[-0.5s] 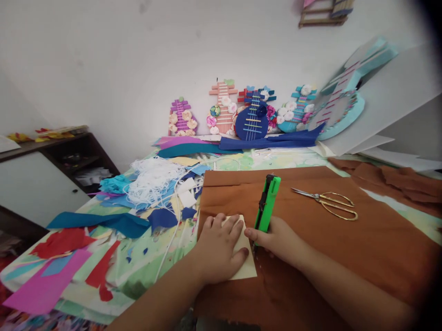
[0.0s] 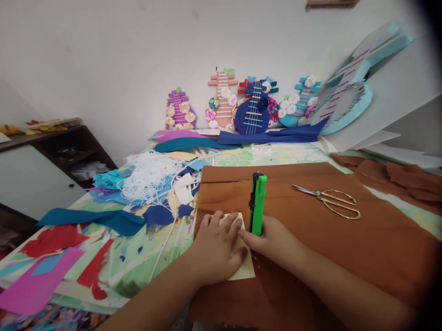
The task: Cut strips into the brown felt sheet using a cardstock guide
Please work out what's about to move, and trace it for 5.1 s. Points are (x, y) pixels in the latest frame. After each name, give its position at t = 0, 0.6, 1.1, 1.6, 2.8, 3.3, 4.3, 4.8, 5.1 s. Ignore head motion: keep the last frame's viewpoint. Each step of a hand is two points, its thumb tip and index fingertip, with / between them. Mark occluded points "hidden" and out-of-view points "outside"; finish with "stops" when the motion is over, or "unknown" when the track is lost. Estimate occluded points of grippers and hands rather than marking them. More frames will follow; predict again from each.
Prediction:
green utility knife: (257, 208) (268, 204) (280, 214) (280, 220) (278, 210) (273, 214) (272, 214) (275, 243) (267, 217)
right hand: (241, 233)/(243, 235) (245, 225)/(252, 234) (246, 235)/(263, 239) (245, 238)/(263, 242) (246, 233)/(262, 241) (245, 240)/(259, 244) (245, 247)/(253, 249) (244, 268)/(250, 267) (244, 248)/(249, 250)

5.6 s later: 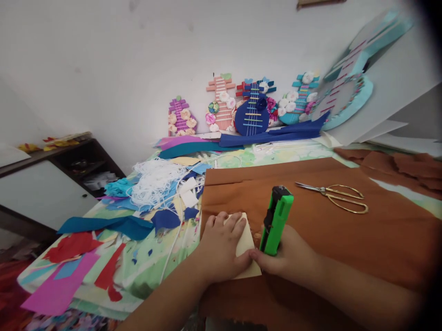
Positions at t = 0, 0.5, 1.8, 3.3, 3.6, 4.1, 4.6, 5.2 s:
green utility knife: (276, 222) (271, 221) (296, 197) (286, 198) (282, 198) (316, 187) (399, 187) (302, 196)
pale yellow cardstock guide: (243, 246) (243, 246) (215, 241) (220, 239) (220, 245) (188, 224) (182, 231) (180, 237)
left hand: (252, 251)/(247, 219) (253, 251)/(247, 220) (266, 274)/(261, 256) (252, 277)/(249, 261) (231, 281)/(235, 247) (183, 253)/(193, 233) (189, 252)/(197, 236) (248, 297)/(253, 282)
right hand: (253, 252)/(266, 256) (252, 253)/(263, 254) (275, 197)/(279, 212) (260, 210)/(275, 222) (263, 206)/(276, 219) (287, 203)/(300, 214) (348, 211)/(366, 229) (300, 206)/(311, 202)

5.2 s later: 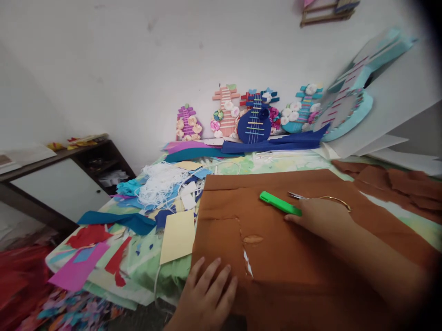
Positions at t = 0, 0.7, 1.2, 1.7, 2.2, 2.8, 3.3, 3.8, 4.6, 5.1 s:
gold-handled scissors: (315, 199) (315, 199) (329, 186) (346, 171) (239, 209) (265, 227) (248, 240) (249, 240) (247, 240) (241, 255)
left hand: (228, 293)/(235, 281) (236, 307)/(235, 289) (229, 301)/(236, 297) (198, 287)/(204, 267) (237, 219)/(244, 224) (255, 324)/(240, 271) (234, 300)/(240, 282) (235, 298)/(241, 281) (238, 303)/(243, 287) (233, 295)/(242, 285)
right hand: (287, 216)/(298, 213) (292, 236)/(283, 217) unknown

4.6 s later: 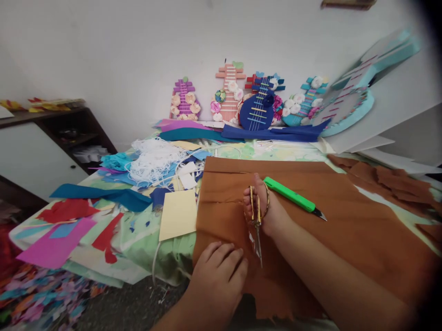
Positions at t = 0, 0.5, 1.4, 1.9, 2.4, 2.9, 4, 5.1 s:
gold-handled scissors: (257, 219) (251, 232) (261, 248) (268, 235) (261, 255) (261, 260) (395, 330) (301, 255)
left hand: (246, 276)/(250, 262) (243, 269)/(247, 260) (244, 271)/(248, 259) (244, 278)/(250, 264) (246, 276)/(249, 263) (245, 277)/(249, 265) (246, 279)/(256, 275) (252, 274)/(255, 281)
right hand: (251, 177)/(247, 193) (242, 191)/(244, 208) (263, 198)/(255, 214) (284, 184)/(267, 202) (255, 202)/(250, 217) (255, 207)/(256, 229) outside (335, 222)/(320, 237)

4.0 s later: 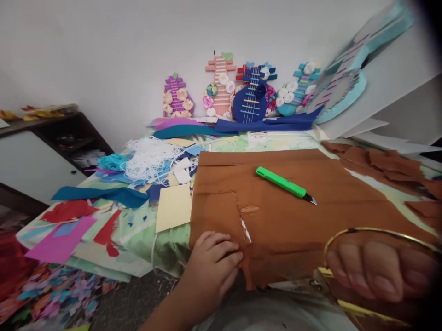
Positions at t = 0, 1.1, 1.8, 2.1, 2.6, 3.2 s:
gold-handled scissors: (345, 280) (280, 232) (308, 227) (353, 247) (291, 238) (290, 240)
left hand: (237, 261)/(247, 256) (242, 255)/(245, 261) (236, 252)/(244, 253) (234, 244)/(242, 242) (238, 271)/(245, 266) (258, 267)/(247, 222)
right hand: (417, 270)/(374, 296) (314, 200)/(303, 217) (348, 182)/(320, 210) (404, 206)/(335, 211) (276, 241)/(278, 240) (269, 245)/(270, 245)

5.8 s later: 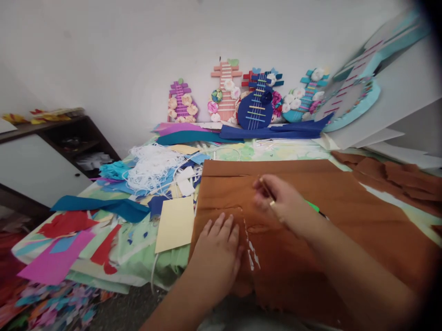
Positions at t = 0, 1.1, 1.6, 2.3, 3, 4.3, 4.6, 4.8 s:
gold-handled scissors: hidden (261, 226) (263, 228) (256, 192) (303, 189) (292, 189) (281, 190) (279, 192)
left hand: (239, 246)/(239, 227) (239, 236)/(238, 217) (242, 236)/(238, 217) (243, 276)/(243, 251) (232, 271)/(238, 270) unknown

